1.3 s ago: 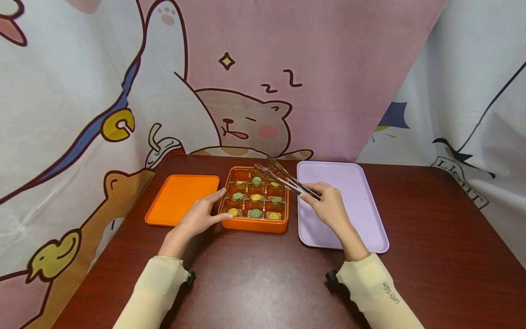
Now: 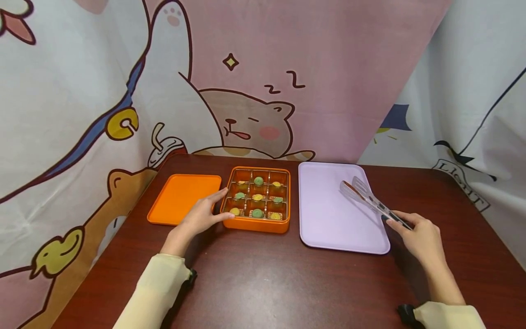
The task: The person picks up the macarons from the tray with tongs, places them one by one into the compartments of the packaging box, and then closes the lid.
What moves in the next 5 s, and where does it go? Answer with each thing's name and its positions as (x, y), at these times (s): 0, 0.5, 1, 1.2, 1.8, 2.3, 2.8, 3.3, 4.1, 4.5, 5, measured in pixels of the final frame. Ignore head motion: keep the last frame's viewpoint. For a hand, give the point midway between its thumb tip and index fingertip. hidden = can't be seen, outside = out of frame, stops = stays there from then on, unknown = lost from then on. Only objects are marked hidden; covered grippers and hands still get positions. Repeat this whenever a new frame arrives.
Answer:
metal tongs: (377, 205) (379, 209) (380, 211) (381, 213) (385, 217) stops
square orange lid: (184, 199) (184, 199) (184, 199) (184, 199) (184, 199) (184, 199) (187, 199) (185, 200) (180, 190) (200, 181) (237, 173)
left hand: (237, 202) (237, 202) (236, 202) (235, 200) (213, 191) (185, 193) (172, 201) (163, 203) (142, 190) (162, 182) (202, 176)
right hand: (398, 217) (402, 223) (406, 227) (402, 220) (322, 198) (234, 210) (207, 228) (207, 228) (210, 207) (238, 190) (275, 183)

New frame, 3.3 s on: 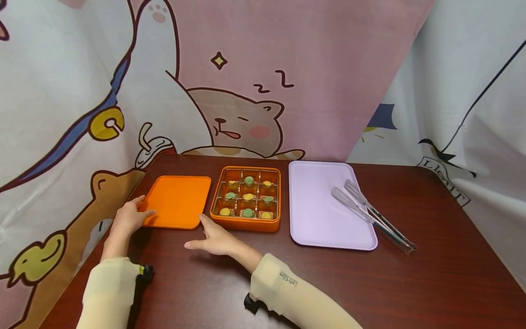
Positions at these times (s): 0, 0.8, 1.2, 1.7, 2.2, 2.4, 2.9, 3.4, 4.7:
square orange lid: (174, 201) (168, 191) (189, 182) (226, 173) (237, 171) (236, 179) (242, 186) (244, 190) (248, 191)
left hand: (152, 204) (129, 192) (150, 183) (192, 176) (207, 176) (209, 176) (209, 178) (218, 185) (223, 189)
right hand: (197, 229) (200, 208) (228, 190) (265, 182) (285, 180) (288, 179) (286, 183) (283, 190) (284, 192)

